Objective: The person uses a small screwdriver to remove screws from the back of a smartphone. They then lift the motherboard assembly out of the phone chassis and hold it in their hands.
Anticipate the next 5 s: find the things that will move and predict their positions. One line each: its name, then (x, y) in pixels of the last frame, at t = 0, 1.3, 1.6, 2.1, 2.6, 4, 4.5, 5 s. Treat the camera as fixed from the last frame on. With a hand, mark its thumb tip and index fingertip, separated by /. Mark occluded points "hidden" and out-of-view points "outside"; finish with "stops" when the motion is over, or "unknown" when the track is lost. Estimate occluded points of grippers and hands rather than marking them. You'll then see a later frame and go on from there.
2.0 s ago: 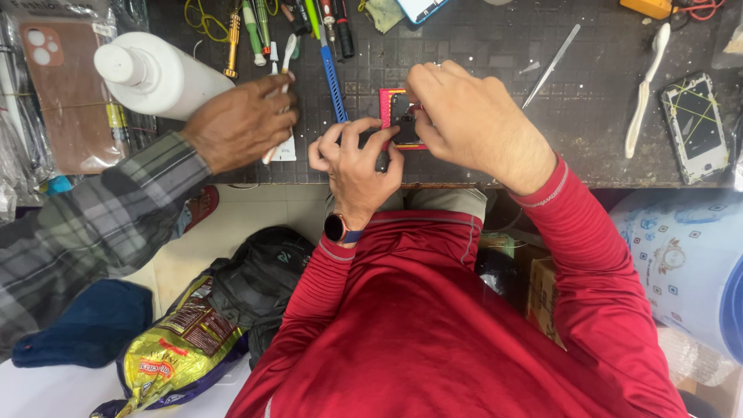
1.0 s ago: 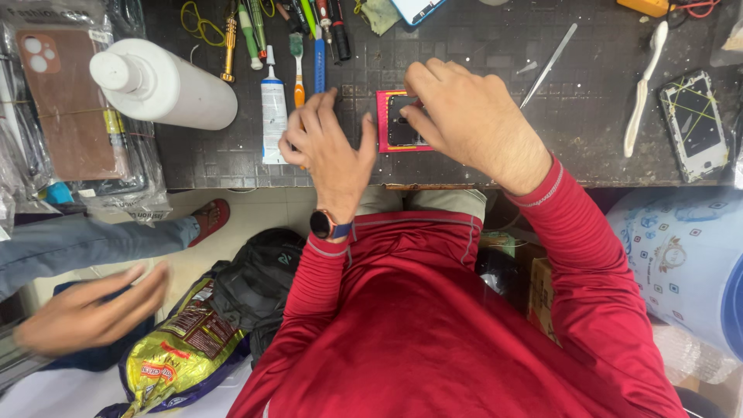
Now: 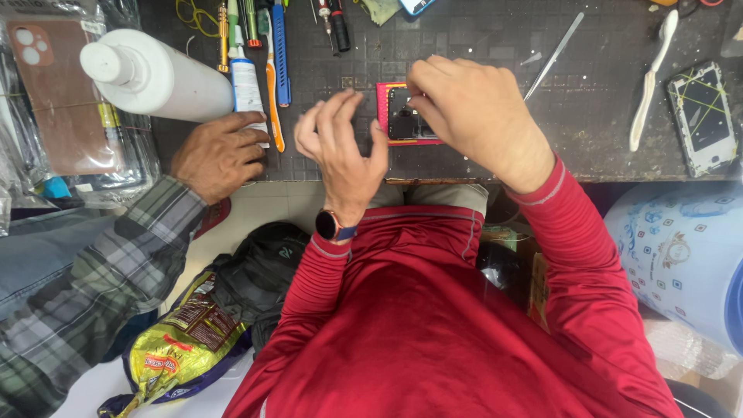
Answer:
black opened smartphone: (418, 117) (439, 113) (439, 113) (437, 114) (415, 121) (439, 113) (438, 115) (439, 99)
small red screwdriver: hidden (441, 70) (441, 68) (407, 77) hidden (503, 42) (439, 92) (453, 74)
black motherboard cover: (399, 114) (399, 114) (399, 114) (399, 114) (399, 114) (399, 114) (399, 114) (415, 90)
left hand: (375, 124)/(356, 96) (383, 126)/(375, 117) (387, 129)/(379, 114) (388, 128)/(379, 113) (387, 128)/(379, 114) (378, 139)/(377, 116) (375, 143)/(368, 128) (397, 151)/(344, 128)
right hand: (410, 101)/(420, 87) (423, 79)/(456, 45) (419, 81)/(452, 45) (398, 82)/(392, 58) (394, 75)/(402, 66) (481, 52)/(484, 40) (442, 149)/(441, 90) (440, 131)/(459, 71)

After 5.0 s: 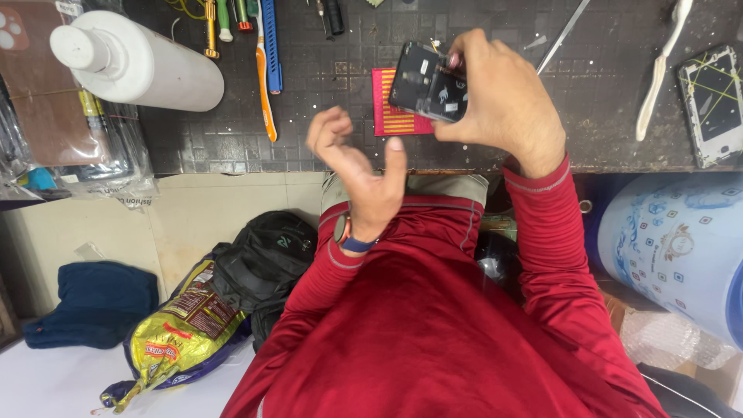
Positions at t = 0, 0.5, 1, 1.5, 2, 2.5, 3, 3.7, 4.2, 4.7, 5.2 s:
black opened smartphone: (439, 86) (408, 104) (419, 132) (413, 136) (411, 137) (410, 136) (413, 140) (416, 143) stops
small red screwdriver: (454, 59) (439, 104) (442, 115) (433, 121) (425, 127) (433, 117) (446, 76) (448, 60) (443, 73) (441, 83) (448, 105)
black motherboard cover: (413, 77) (394, 69) (411, 88) (406, 92) (400, 94) (406, 93) (408, 95) (413, 99) (407, 104) (412, 109) (423, 129)
left hand: (395, 140)/(340, 116) (359, 99)/(409, 59) (376, 116)/(428, 91) (380, 115)/(429, 102) (381, 104)/(436, 110) (369, 105)/(428, 94) (373, 108)/(431, 97) (378, 111)/(435, 101) (378, 116)/(432, 106) (376, 120)/(430, 111) (372, 128)/(434, 129)
right hand: (440, 119)/(461, 55) (398, 152)/(439, 86) (446, 107)/(439, 67) (436, 121)/(424, 57) (440, 119)/(422, 58) (432, 116)/(423, 60) (430, 84)/(431, 71) (429, 73)/(435, 74) (417, 100)/(428, 82) (411, 116)/(411, 98) (428, 150)/(431, 126)

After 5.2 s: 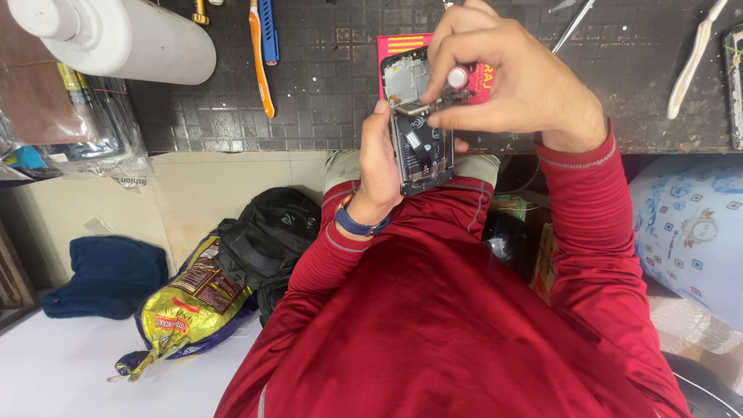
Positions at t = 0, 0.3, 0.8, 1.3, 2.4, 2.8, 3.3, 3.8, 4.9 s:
black opened smartphone: (419, 123) (420, 129) (419, 126) (414, 119) (416, 126) (415, 124) (414, 136) (416, 140) (399, 130)
small red screwdriver: (461, 78) (478, 96) (451, 67) (459, 46) (456, 72) (461, 69) (448, 70) (451, 67) (413, 133)
black motherboard cover: (432, 104) (448, 119) (425, 90) (407, 73) (411, 90) (409, 89) (406, 104) (406, 109) (399, 97)
phone motherboard with metal shields: (416, 109) (421, 120) hidden hidden (407, 70) (407, 69) (398, 84) (396, 87) (393, 79)
left hand: (378, 103)/(444, 104) (383, 112)/(443, 102) (376, 102)/(443, 95) (372, 101)/(433, 87) (372, 101)/(434, 87) (368, 96)/(435, 95) (369, 100)/(436, 83) (371, 100)/(439, 91) (362, 110)/(411, 92)
right hand: (437, 128)/(441, 102) (448, 140)/(444, 114) (428, 107)/(433, 71) (442, 76)/(445, 39) (436, 97)/(453, 68) (441, 99)/(460, 81) (442, 88)/(435, 76) (435, 94)/(430, 80) (410, 137)/(399, 100)

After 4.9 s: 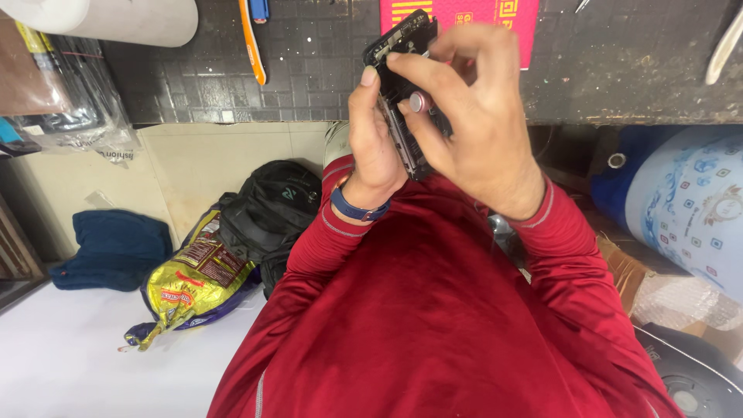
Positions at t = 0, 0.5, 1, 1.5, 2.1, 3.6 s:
black opened smartphone: (404, 99) (413, 112) (416, 118) (424, 119) stops
small red screwdriver: (419, 102) (407, 106) (404, 108) (420, 114) (422, 112) (470, 120)
black motherboard cover: (404, 60) (412, 54) (409, 56) (415, 62) (419, 60) (411, 69)
left hand: (363, 76)/(418, 55) (356, 73)/(420, 51) (340, 76)/(427, 76) (354, 57)/(426, 107) (384, 62)/(450, 77) (385, 56)/(460, 86)
right hand: (415, 106)/(404, 63) (417, 102)/(380, 85) (408, 111)/(403, 102) (421, 106)/(413, 110) (421, 106)/(418, 106) (444, 116)/(423, 99)

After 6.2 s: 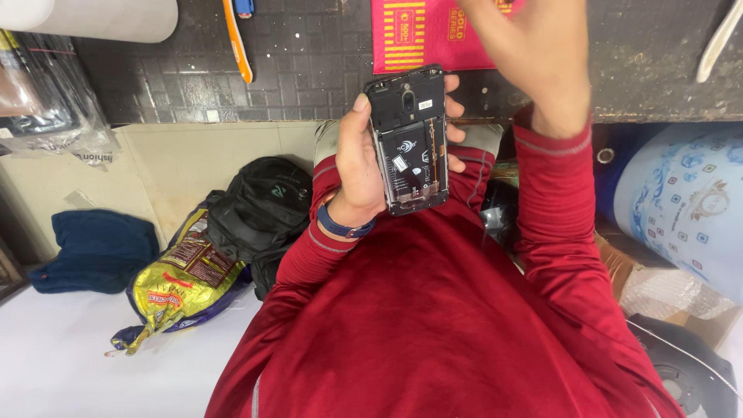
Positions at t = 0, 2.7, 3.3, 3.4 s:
black opened smartphone: (409, 140) (394, 128) (397, 113) (405, 111)
phone motherboard with metal shields: hidden (385, 88) (366, 86) (367, 85)
left hand: (358, 95)/(439, 78) (353, 95)/(418, 72) (366, 108)/(395, 70) (371, 106)/(392, 76)
right hand: (467, 23)/(476, 3) (459, 2)/(466, 20) (444, 129)/(448, 117) (453, 122)/(454, 111)

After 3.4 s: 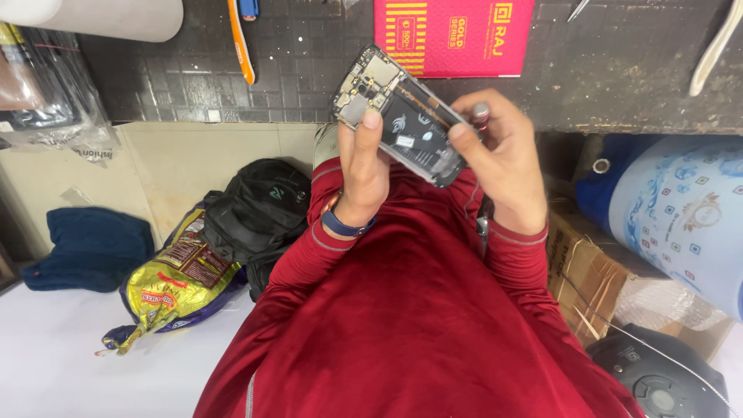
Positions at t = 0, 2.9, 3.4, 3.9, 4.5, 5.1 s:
black opened smartphone: (404, 116) (431, 41) (439, 40) (445, 35) (438, 42) (439, 41)
small red screwdriver: (479, 115) hidden hidden hidden (430, 22) (429, 27)
phone motherboard with metal shields: (368, 89) (397, 35) stops
left hand: (371, 110)/(392, 81) (409, 81)/(374, 40) (413, 81)/(376, 39) (414, 78)/(370, 33) stops

